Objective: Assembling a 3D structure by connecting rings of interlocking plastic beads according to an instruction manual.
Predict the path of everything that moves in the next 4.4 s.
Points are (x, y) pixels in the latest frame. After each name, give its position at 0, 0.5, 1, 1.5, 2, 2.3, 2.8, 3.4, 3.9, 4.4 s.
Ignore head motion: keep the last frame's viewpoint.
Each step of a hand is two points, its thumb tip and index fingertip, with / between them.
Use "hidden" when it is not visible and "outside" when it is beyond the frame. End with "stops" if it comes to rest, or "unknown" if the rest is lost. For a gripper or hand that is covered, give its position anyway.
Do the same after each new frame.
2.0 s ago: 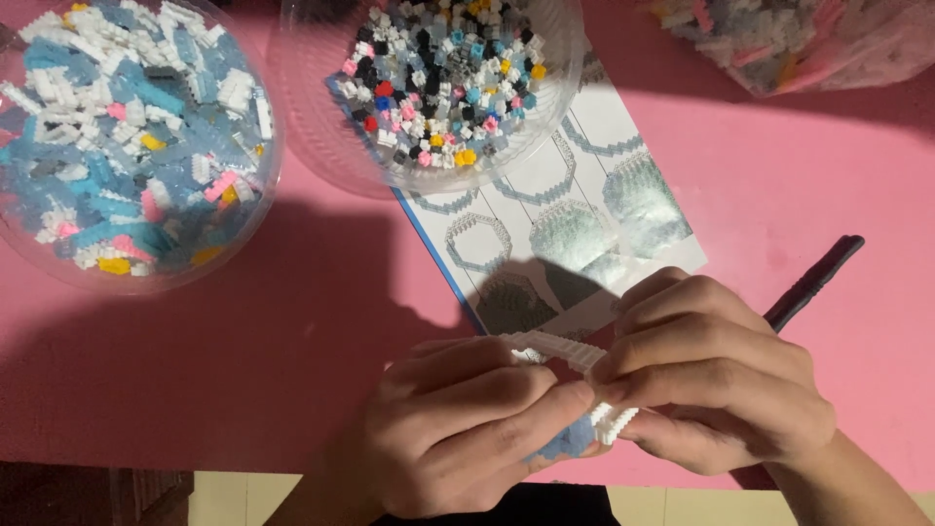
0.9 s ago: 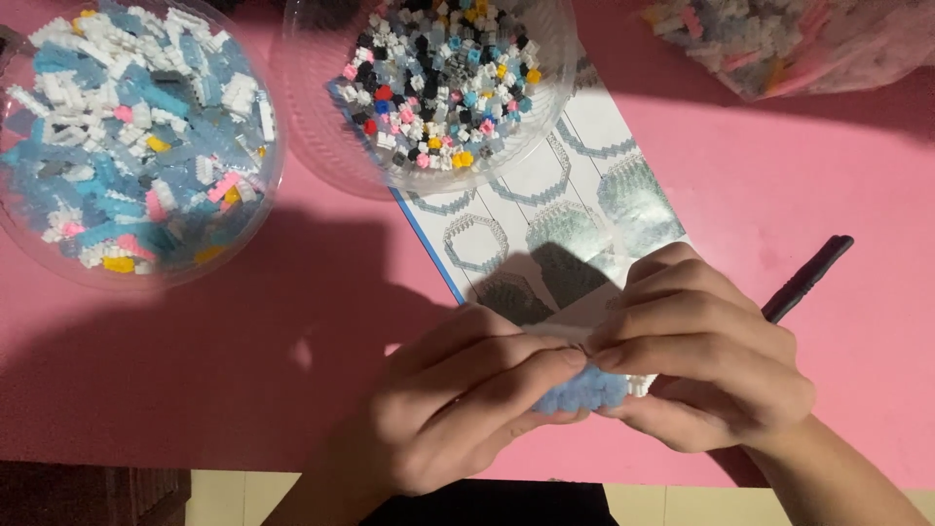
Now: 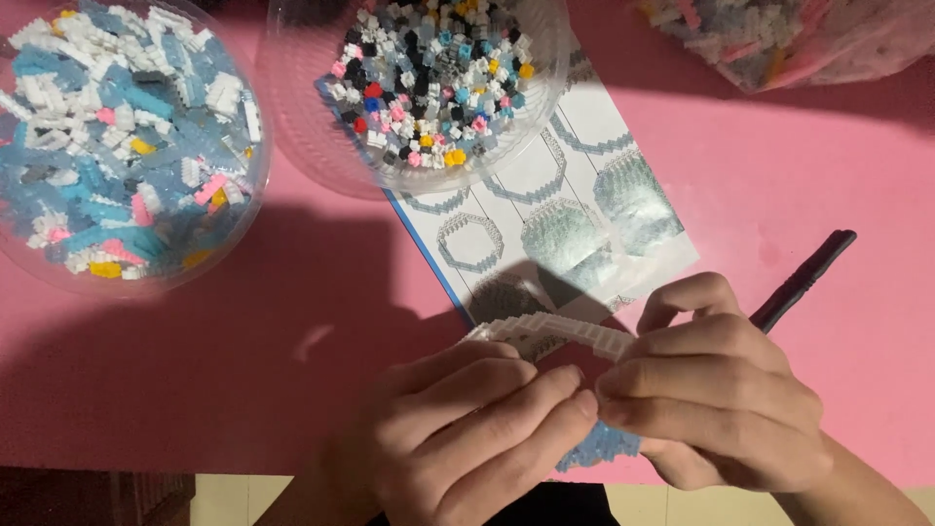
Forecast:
blue and white brick ring: (570, 389) (580, 385) (578, 370) (548, 367) (545, 367) (551, 364) (558, 365) (553, 365) (566, 375) (574, 367)
left hand: (568, 420)/(586, 396) (579, 406)/(584, 381) (571, 397)/(561, 364) (518, 388)/(524, 354) (505, 371)/(542, 356) (553, 406)/(535, 357) (535, 421)/(514, 355) (549, 389)/(540, 348) (540, 383)/(550, 372) (563, 400)/(561, 354)
right hand: (639, 433)/(613, 404) (633, 413)/(615, 387) (616, 397)/(615, 360) (612, 387)/(613, 362) (596, 384)/(588, 356) (604, 378)/(595, 348) (634, 369)/(622, 337) (575, 405)/(574, 354) (586, 415)/(589, 370) (605, 404)/(601, 367)

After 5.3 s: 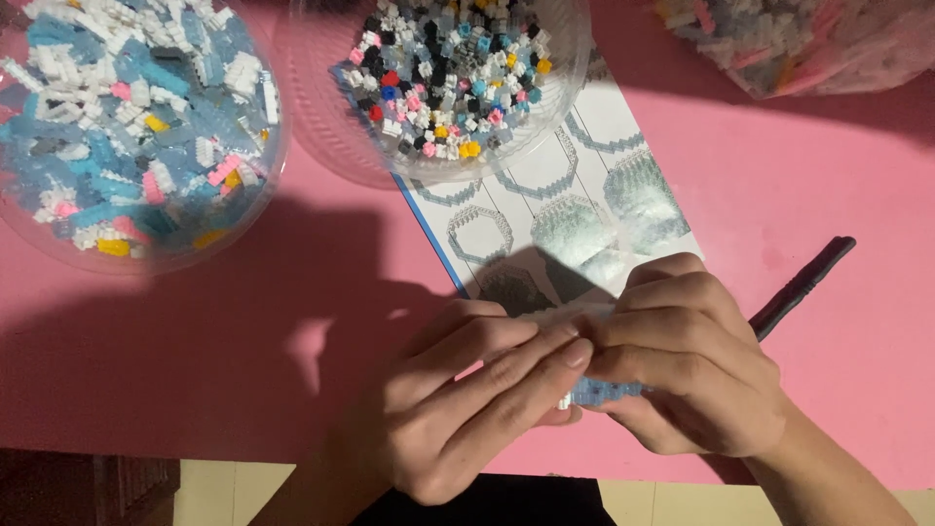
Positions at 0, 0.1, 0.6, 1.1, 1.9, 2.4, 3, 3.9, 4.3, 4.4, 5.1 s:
blue and white brick ring: (587, 359) (586, 363) (575, 363) (589, 378) (592, 369) (591, 366) (585, 360) (571, 351) (562, 351) (561, 353) (567, 358)
left hand: (582, 391)/(580, 341) (568, 387)/(569, 334) (555, 374)/(556, 342) (605, 411)/(574, 361) (571, 395)/(563, 348) (584, 397)/(568, 349) (565, 371)/(564, 355) (585, 394)/(564, 334) (547, 384)/(532, 353) (549, 383)/(532, 358) (552, 378)/(553, 361)
right hand: (589, 398)/(596, 358) (593, 400)/(597, 360) (589, 404)/(586, 360) (615, 428)/(598, 383) (622, 410)/(623, 369) (613, 391)/(604, 369) (613, 392)/(605, 365) (604, 389)/(588, 350) (597, 376)/(582, 341) (597, 377)/(583, 345) (589, 394)/(579, 348)

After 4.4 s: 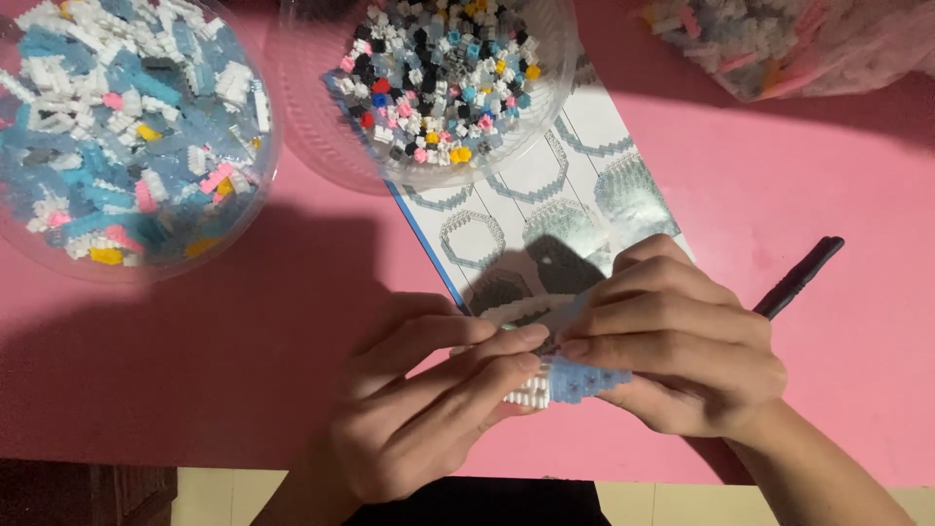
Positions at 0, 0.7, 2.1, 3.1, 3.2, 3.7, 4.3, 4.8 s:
blue and white brick ring: (552, 355) (557, 360) (565, 335) (568, 352) (571, 352) (569, 363) (581, 391) (575, 386)
left hand: (540, 385)/(523, 361) (542, 380)/(543, 363) (585, 344)/(565, 306) (508, 338)/(514, 321) (494, 331)/(508, 318) (495, 341)/(522, 341) (536, 372)/(538, 378) (538, 394)/(544, 376)
right hand: (588, 378)/(575, 346) (580, 395)/(570, 350) (592, 362)/(595, 320) (611, 385)/(595, 344) (618, 384)/(600, 343) (591, 392)/(572, 351) (581, 416)/(586, 406) (603, 415)/(587, 379)

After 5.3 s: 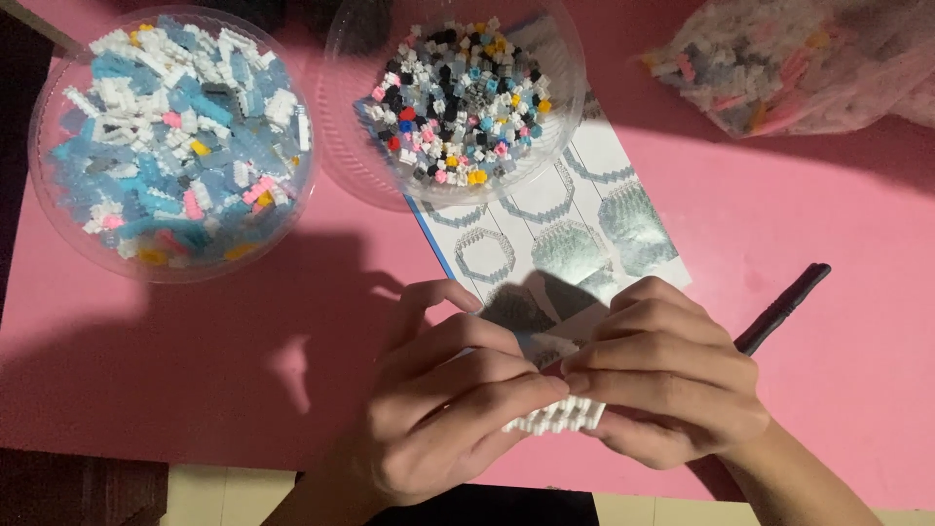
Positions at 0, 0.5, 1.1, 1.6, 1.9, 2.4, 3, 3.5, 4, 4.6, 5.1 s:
blue and white brick ring: (555, 387) (557, 394) (570, 391) (573, 387) (581, 388) (579, 381) (572, 336) (630, 427) (578, 417) (519, 383) (507, 392)
left hand: (544, 377)/(568, 373) (554, 408)/(551, 389) (566, 413)/(567, 371) (574, 389)/(556, 387) (573, 420)/(566, 363) (549, 385)/(531, 365) (519, 373)/(534, 344) (622, 515)/(627, 440) (596, 499)/(578, 439) (492, 421)/(534, 369) (509, 454)/(525, 426)
right hand: (583, 416)/(576, 379) (596, 427)/(585, 386) (616, 408)/(595, 378) (588, 424)/(574, 390) (604, 423)/(591, 385) (604, 391)/(592, 357) (607, 274)/(588, 250) (599, 373)/(563, 351) (649, 401)/(634, 350) (569, 451)/(588, 406) (535, 453)/(559, 415)

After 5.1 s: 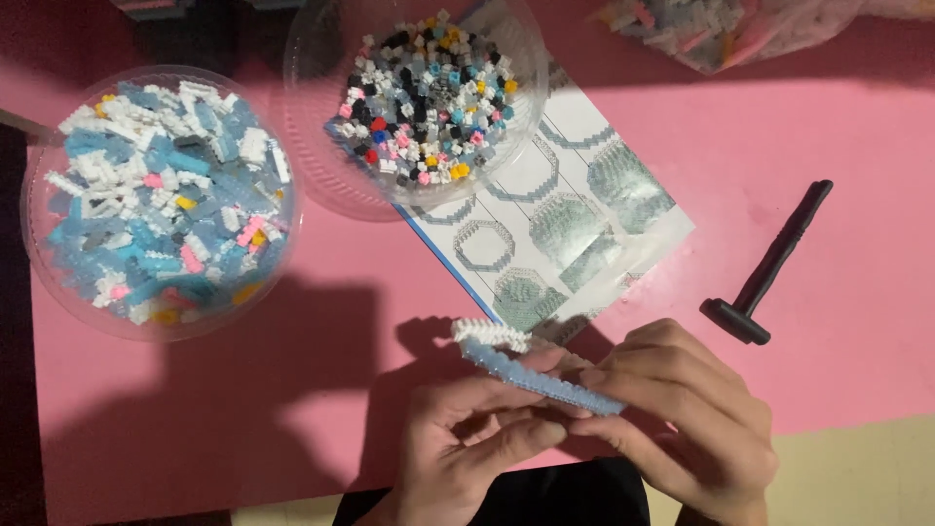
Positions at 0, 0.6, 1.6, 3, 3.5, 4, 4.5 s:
blue and white brick ring: (538, 368) (551, 384) (548, 390) (542, 399) (541, 400) (543, 398) (535, 399)
left hand: (552, 427)/(562, 397) (531, 403)/(521, 391) (548, 422)/(551, 407) (559, 424)/(548, 396) (554, 427)/(552, 398) (560, 427)/(555, 400) (554, 430)/(546, 401)
right hand: (578, 421)/(594, 379) (595, 425)/(598, 389) (558, 433)/(562, 395) (567, 440)/(577, 403) (562, 429)/(589, 401) (556, 424)/(583, 407) (545, 428)/(572, 408)

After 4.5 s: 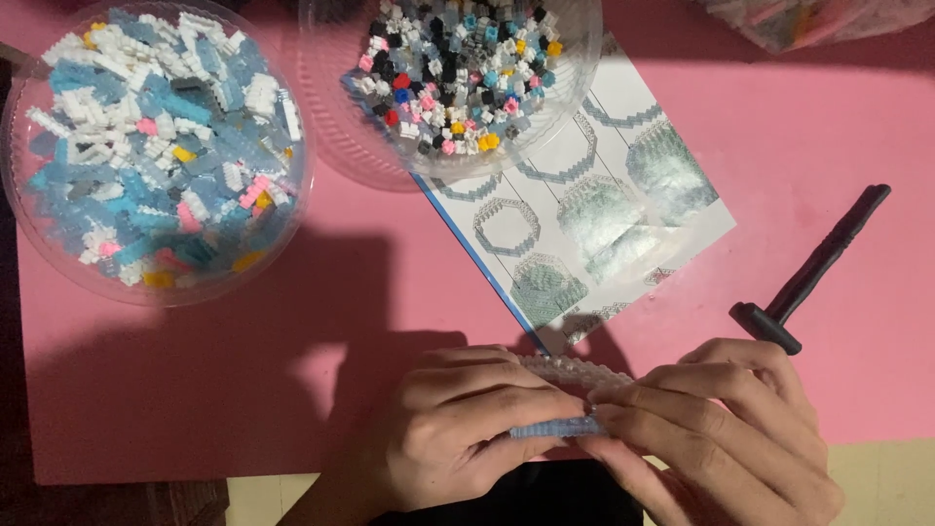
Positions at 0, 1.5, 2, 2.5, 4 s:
blue and white brick ring: (562, 399) (550, 391) (566, 392) (560, 391) (604, 422)
left hand: (580, 434)/(576, 402) (545, 413)/(553, 397) (550, 412)/(556, 393) (566, 431)/(552, 388) (605, 425)/(617, 368)
right hand: (571, 431)/(603, 412) (555, 433)/(575, 406) (566, 439)/(603, 379) (602, 435)/(605, 391) (619, 464)/(607, 427)

